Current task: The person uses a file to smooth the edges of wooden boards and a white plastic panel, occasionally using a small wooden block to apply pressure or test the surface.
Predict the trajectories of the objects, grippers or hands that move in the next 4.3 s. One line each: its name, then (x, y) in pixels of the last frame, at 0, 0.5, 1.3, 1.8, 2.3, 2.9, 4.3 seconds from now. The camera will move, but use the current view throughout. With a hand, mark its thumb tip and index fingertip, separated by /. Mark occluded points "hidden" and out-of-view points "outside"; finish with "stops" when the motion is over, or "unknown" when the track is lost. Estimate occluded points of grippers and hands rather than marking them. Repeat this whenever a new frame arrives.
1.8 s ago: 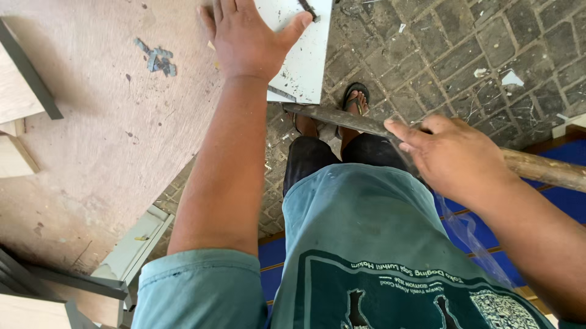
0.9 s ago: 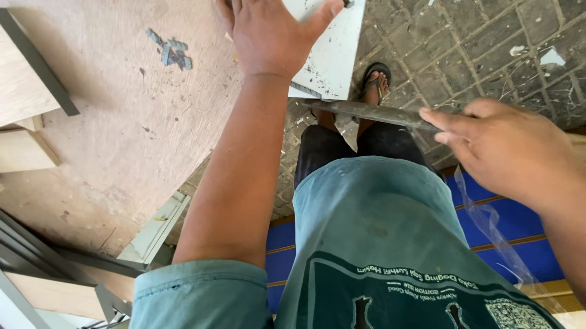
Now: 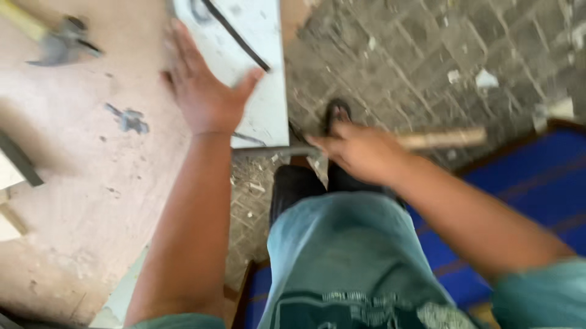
metal file with wooden handle: (353, 145) (362, 142) (303, 82) (325, 20) (321, 5) outside (377, 118)
wooden board with white face and grey edging: (243, 50) (238, 52) outside outside outside outside outside
small yellowish wooden block: hidden hidden (207, 83) (207, 83) (207, 83) (225, 37) (212, 91)
left hand: (262, 69)/(175, 27) (261, 69)/(175, 28) (222, 140)/(216, 135) (208, 152)/(200, 139) (245, 165)/(220, 160) (197, 58)/(187, 34) (242, 7)/outside
right hand: (330, 158)/(308, 138) (338, 157)/(318, 139) (276, 104)/(300, 98) (309, 47)/(325, 51) (277, 40)/(318, 36) (336, 30)/outside (377, 130)/(379, 98)

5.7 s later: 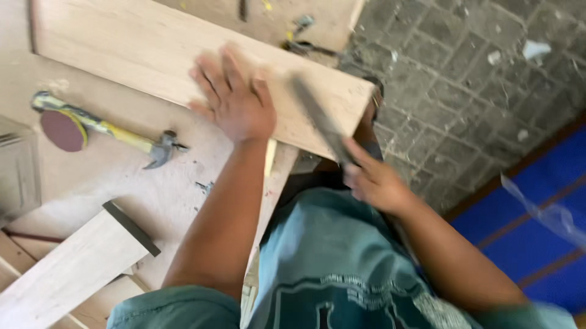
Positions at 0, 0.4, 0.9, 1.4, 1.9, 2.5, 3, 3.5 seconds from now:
metal file with wooden handle: (348, 163) (414, 147) (424, 87) (452, 66) (420, 49) (490, 97) (531, 138) (483, 114)
wooden board with white face and grey edging: (197, 66) (188, 60) (192, 59) (182, 59) (182, 56) (195, 67) (163, 114) (215, 173)
left hand: (257, 77)/(223, 51) (253, 75)/(220, 49) (246, 60)/(209, 34) (241, 56)/(204, 31) (241, 59)/(205, 36) (275, 95)/(253, 43) (273, 110)/(296, 66) (252, 146)/(267, 106)
right hand: (349, 167)/(346, 138) (416, 153)/(422, 121) (392, 100)/(369, 101) (414, 95)/(386, 94) (391, 72)/(368, 75) (482, 110)/(487, 90) (520, 149)/(519, 132) (481, 117)/(465, 134)

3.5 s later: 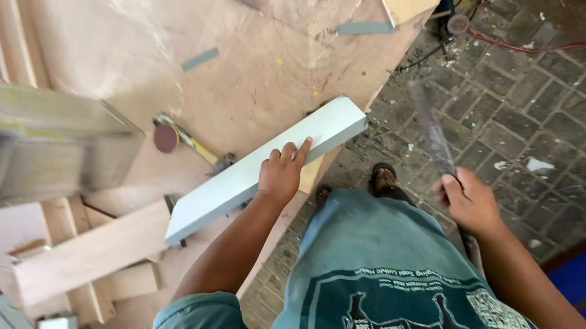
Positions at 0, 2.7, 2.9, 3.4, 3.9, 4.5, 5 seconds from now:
metal file with wooden handle: (449, 175) (405, 136) (410, 135) (392, 102) (362, 127) (389, 129) (411, 93)
wooden board with white face and grey edging: (261, 174) hidden (285, 172) (287, 171) (285, 172) (284, 173) (273, 176)
right hand: (446, 176)/(438, 189) (403, 148)/(374, 159) (418, 136)/(405, 137) (401, 107)/(377, 94) (378, 127)/(354, 116) (390, 134)/(370, 121) (415, 103)/(391, 110)

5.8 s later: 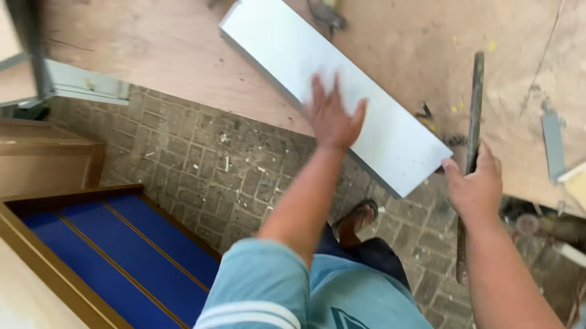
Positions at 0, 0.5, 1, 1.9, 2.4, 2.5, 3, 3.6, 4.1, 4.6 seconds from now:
metal file with wooden handle: (472, 164) (420, 191) outside (427, 202) (464, 218) (465, 224) (433, 190) (436, 201) (428, 226) (388, 225)
wooden board with white face and grey edging: (330, 91) (320, 109) (377, 144) (327, 111) (318, 108) (316, 107) (319, 103) (313, 99) (321, 107) (312, 102)
left hand: (363, 103)/(336, 75) (327, 133)/(316, 142) (282, 216)/(277, 210) (270, 107)/(295, 99) (362, 111)/(354, 80) (365, 112)/(356, 78) (374, 109)/(358, 75) (367, 102)/(353, 69) (374, 105)/(359, 73) (370, 107)/(356, 79)
right hand: (447, 159)/(480, 141) (396, 202)/(416, 185) outside/(563, 220) (415, 189)/(422, 184) (462, 212)/(448, 213) (463, 218)/(459, 217) (429, 194)/(440, 167) (428, 210)/(431, 178) (424, 226)/(429, 195) (385, 220)/(386, 196)

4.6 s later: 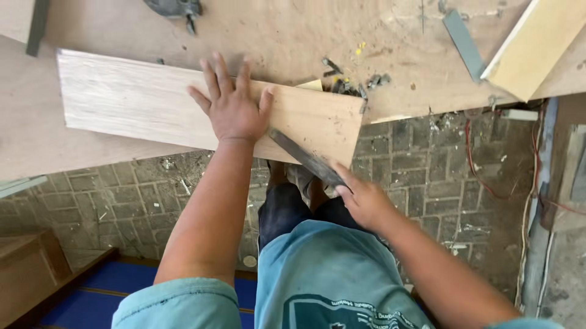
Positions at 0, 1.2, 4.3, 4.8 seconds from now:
metal file with wooden handle: (348, 189) (410, 145) hidden (344, 175)
wooden board with white face and grey edging: (209, 108) (197, 99) hidden hidden
left hand: (271, 85)/(243, 57) (272, 98)/(256, 65) (246, 62)/(241, 54) outside
right hand: (342, 186)/(334, 160) (381, 159)/(363, 144) unknown

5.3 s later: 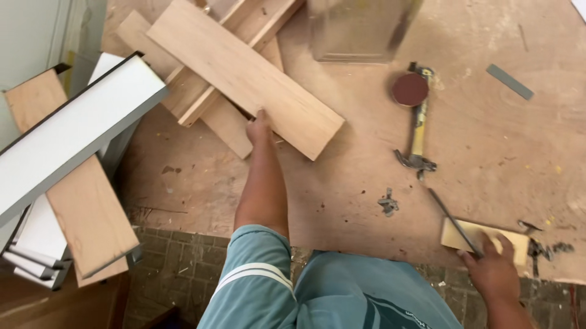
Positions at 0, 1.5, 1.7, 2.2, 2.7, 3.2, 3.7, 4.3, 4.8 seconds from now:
metal file with wooden handle: (478, 254) outside outside outside (506, 319) (488, 313) outside outside outside
wooden board with white face and grey edging: (245, 79) (435, 244) (432, 252) (453, 248) (454, 245) (454, 249) (459, 247) (452, 241) (448, 243)
small yellowish wooden block: (483, 241) outside stops
left hand: (261, 108)/(261, 116) (376, 257)/(378, 244) (384, 272)/(381, 264) (436, 253)/(440, 229) (457, 244)/(461, 217) (458, 244)/(459, 217) (462, 243)/(464, 217) (454, 243)/(458, 213) (452, 244)/(457, 215)
right hand: (459, 253)/(480, 233) outside outside outside (513, 317)/(527, 303) (490, 304)/(509, 293) outside (542, 314)/(542, 297) outside/(554, 315)

